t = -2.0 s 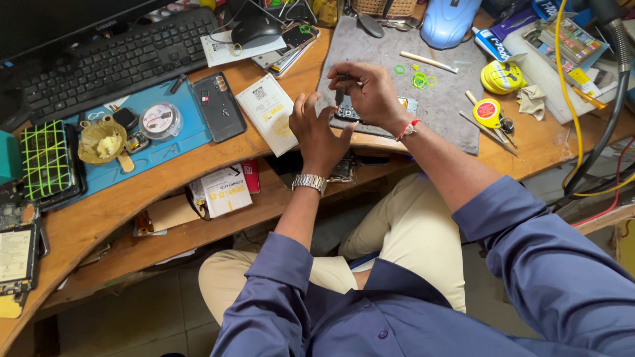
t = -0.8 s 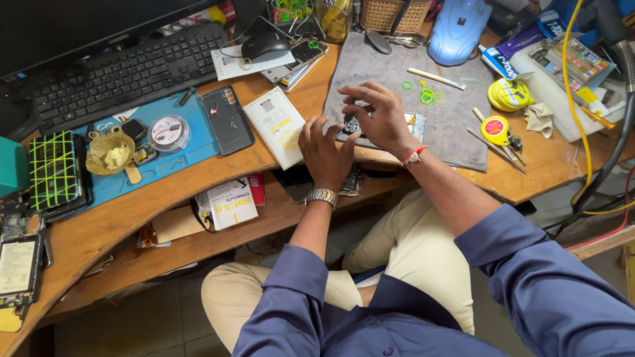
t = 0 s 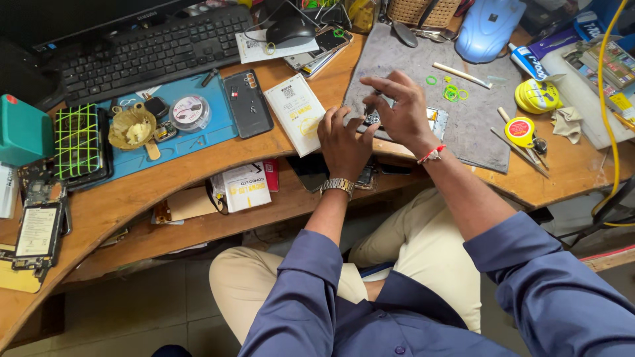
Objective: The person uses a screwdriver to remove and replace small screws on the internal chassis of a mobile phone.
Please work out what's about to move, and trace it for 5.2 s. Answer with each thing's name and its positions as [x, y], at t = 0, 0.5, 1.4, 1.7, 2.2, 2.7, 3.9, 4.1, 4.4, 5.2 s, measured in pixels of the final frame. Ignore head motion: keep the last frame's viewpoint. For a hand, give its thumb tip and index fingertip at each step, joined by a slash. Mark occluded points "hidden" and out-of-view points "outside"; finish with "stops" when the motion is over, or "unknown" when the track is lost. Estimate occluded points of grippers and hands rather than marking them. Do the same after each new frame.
dark grey precision screwdriver: [371, 105] [370, 106] [368, 104] [369, 104] [372, 97] [366, 100] [368, 102] [368, 98] [368, 98] [473, 140]
left hand: [376, 125]/[361, 120] [374, 127]/[359, 121] [374, 126]/[359, 120] [375, 126]/[359, 120] [371, 127]/[362, 116] [364, 129]/[358, 120] [371, 127]/[360, 120] [367, 128]/[361, 122] [366, 129]/[361, 119] [359, 121]/[350, 116]
right hand: [372, 98]/[363, 81] [372, 97]/[361, 80] [375, 94]/[359, 79] [373, 96]/[360, 81] [375, 98]/[356, 80] [363, 103]/[348, 87] [368, 99]/[354, 84] [364, 101]/[350, 86] [361, 101]/[349, 88] [480, 133]/[490, 114]

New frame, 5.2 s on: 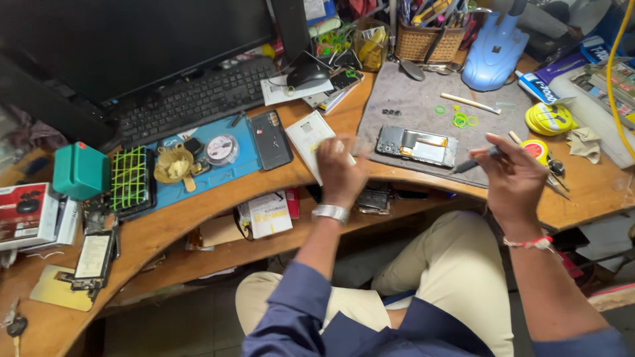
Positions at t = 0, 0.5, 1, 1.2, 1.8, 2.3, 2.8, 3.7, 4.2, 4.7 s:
dark grey precision screwdriver: [473, 162] [518, 185] [521, 186] [519, 187] [507, 189] [462, 204] [448, 215] [457, 207] [469, 125] [461, 125]
left hand: [365, 146]/[356, 142] [263, 132]/[267, 131] [264, 128]/[266, 134] [264, 129]/[267, 132] [318, 144]/[320, 149] [415, 229]/[408, 237] [425, 234]/[419, 236] [434, 214]/[434, 215] [465, 162]/[453, 144] [463, 170]/[449, 141]
right hand: [479, 155]/[487, 137] [525, 177]/[538, 164] [528, 179]/[541, 166] [527, 178]/[540, 165] [514, 181]/[528, 167] [465, 200]/[475, 181] [452, 211]/[458, 192] [467, 204]/[461, 194] [474, 116]/[470, 109] [464, 116]/[459, 107]

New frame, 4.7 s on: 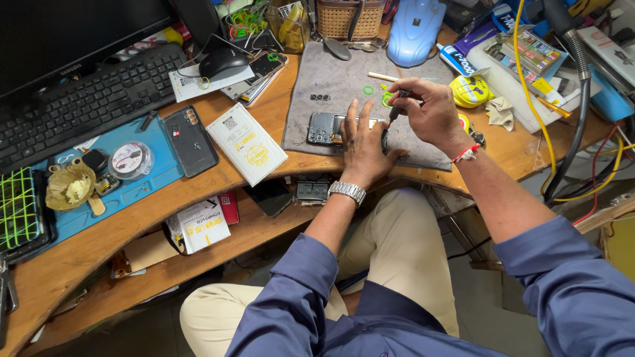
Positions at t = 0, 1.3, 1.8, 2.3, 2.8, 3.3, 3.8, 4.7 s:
dark grey precision screwdriver: [396, 109] [401, 111] [402, 117] [399, 112] [397, 112] [394, 113] [398, 112] [440, 188]
left hand: [406, 154]/[388, 125] [380, 164]/[388, 134] [373, 166]/[387, 136] [374, 162]/[387, 138] [375, 161]/[386, 136] [376, 162]/[386, 138] [374, 158]/[388, 136] [193, 149]/[193, 147]
right hand: [398, 99]/[391, 91] [401, 102]/[397, 85] [404, 111]/[392, 87] [399, 99]/[394, 86] [391, 102]/[390, 90] [385, 103]/[384, 88] [394, 102]/[392, 88] [448, 180]/[452, 166]

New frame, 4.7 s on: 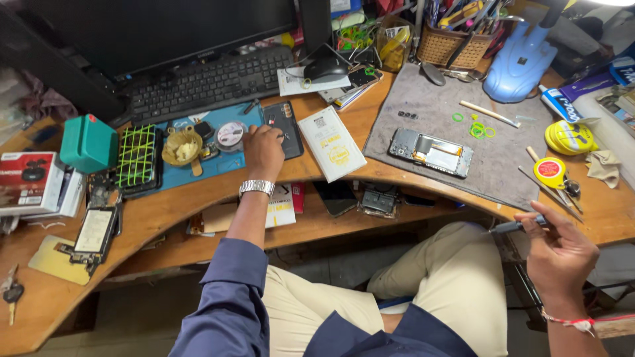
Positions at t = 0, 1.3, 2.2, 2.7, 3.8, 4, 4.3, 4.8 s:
dark grey precision screwdriver: [514, 226] [469, 240] [439, 253] [442, 250] [479, 131] [476, 130] [475, 131] [469, 134]
left hand: [281, 138]/[281, 136] [407, 256]/[411, 263] [418, 266]/[412, 268] [421, 261]/[421, 262] [474, 173]/[463, 147] [474, 176]/[461, 148] [475, 175]/[460, 148] [470, 173]/[446, 139]
right hand: [525, 220]/[533, 207] [476, 237]/[481, 220] [446, 248]/[447, 231] [450, 247]/[445, 234] [486, 118]/[481, 111] [484, 120]/[478, 113] [482, 121]/[476, 113] [469, 127]/[467, 110]

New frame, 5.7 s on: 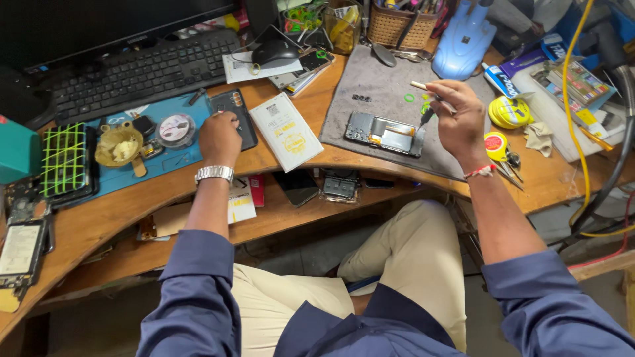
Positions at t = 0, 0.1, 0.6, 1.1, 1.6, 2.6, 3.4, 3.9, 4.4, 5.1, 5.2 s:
dark grey precision screwdriver: [429, 113] [429, 113] [426, 113] [421, 110] [466, 99] [452, 99] [440, 107] stops
left hand: [234, 120]/[236, 119] [239, 120]/[237, 122] [237, 120]/[233, 122] [233, 120]/[228, 120] [351, 95]/[344, 100] [424, 121]/[417, 121] [429, 127]/[426, 123] [432, 145]/[423, 122] [433, 151]/[415, 125] [424, 155]/[418, 133] [425, 155]/[419, 132]
right hand: [429, 102]/[428, 85] [428, 102]/[427, 88] [430, 101]/[426, 84] [420, 100]/[418, 81] [470, 90]/[478, 72] [460, 91]/[462, 76] [445, 95]/[440, 87] [447, 93]/[441, 86] [442, 100]/[442, 84] [437, 98]/[439, 78] [436, 96]/[437, 77]

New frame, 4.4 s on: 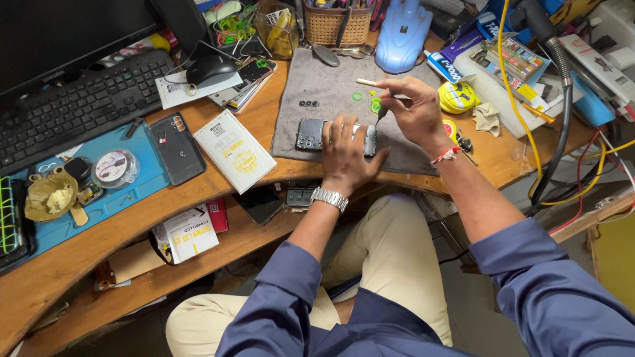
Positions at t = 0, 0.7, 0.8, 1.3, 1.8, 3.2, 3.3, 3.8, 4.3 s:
dark grey precision screwdriver: [384, 109] [381, 109] [380, 107] [383, 109] [381, 108] [460, 136] [461, 137] [457, 147] [452, 148]
left hand: [386, 150]/[364, 126] [379, 155]/[370, 134] [379, 155]/[370, 133] [379, 156]/[370, 134] [380, 156]/[370, 134] [177, 159]/[182, 158] [181, 159]/[185, 159] [179, 156]/[182, 159] [170, 147]/[169, 150]
right hand: [385, 99]/[381, 83] [379, 98]/[376, 79] [377, 96]/[373, 78] [380, 98]/[378, 80] [380, 95]/[374, 79] [470, 129]/[478, 113] [472, 129]/[479, 113] [468, 137]/[478, 121] [461, 140]/[469, 126]

